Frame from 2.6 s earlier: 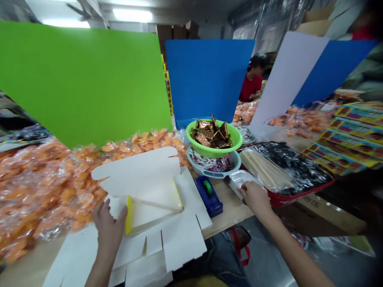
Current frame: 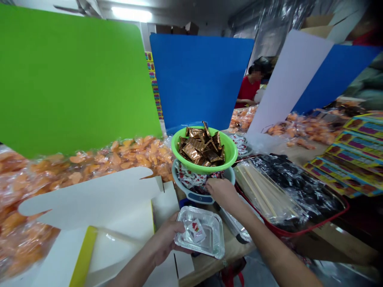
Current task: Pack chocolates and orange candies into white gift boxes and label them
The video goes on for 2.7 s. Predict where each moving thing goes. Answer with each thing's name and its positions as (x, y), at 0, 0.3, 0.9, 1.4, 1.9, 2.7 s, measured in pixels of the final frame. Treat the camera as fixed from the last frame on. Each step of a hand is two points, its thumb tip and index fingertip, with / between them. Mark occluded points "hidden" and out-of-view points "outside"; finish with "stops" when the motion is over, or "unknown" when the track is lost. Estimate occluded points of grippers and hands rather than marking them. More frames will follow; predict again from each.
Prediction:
aluminium foil tray: (200, 231) (200, 229) (200, 230) (203, 229) (154, 240) (124, 243)
red and teal printed sachet: hidden (205, 232) (204, 229) (207, 226) (165, 234) hidden
small black item in clear wrapper: hidden hidden hidden (248, 174) (147, 239) hidden
left hand: (188, 232)/(193, 215) (188, 230)/(191, 212) (187, 233)/(193, 215) (190, 228)/(195, 208) (144, 216)/(152, 214) (119, 226)/(121, 215)
right hand: (209, 187)/(209, 192) (246, 176)/(243, 178) (297, 178)/(289, 178) (258, 167)/(258, 161) (216, 143)/(214, 142) (137, 229)/(132, 224)

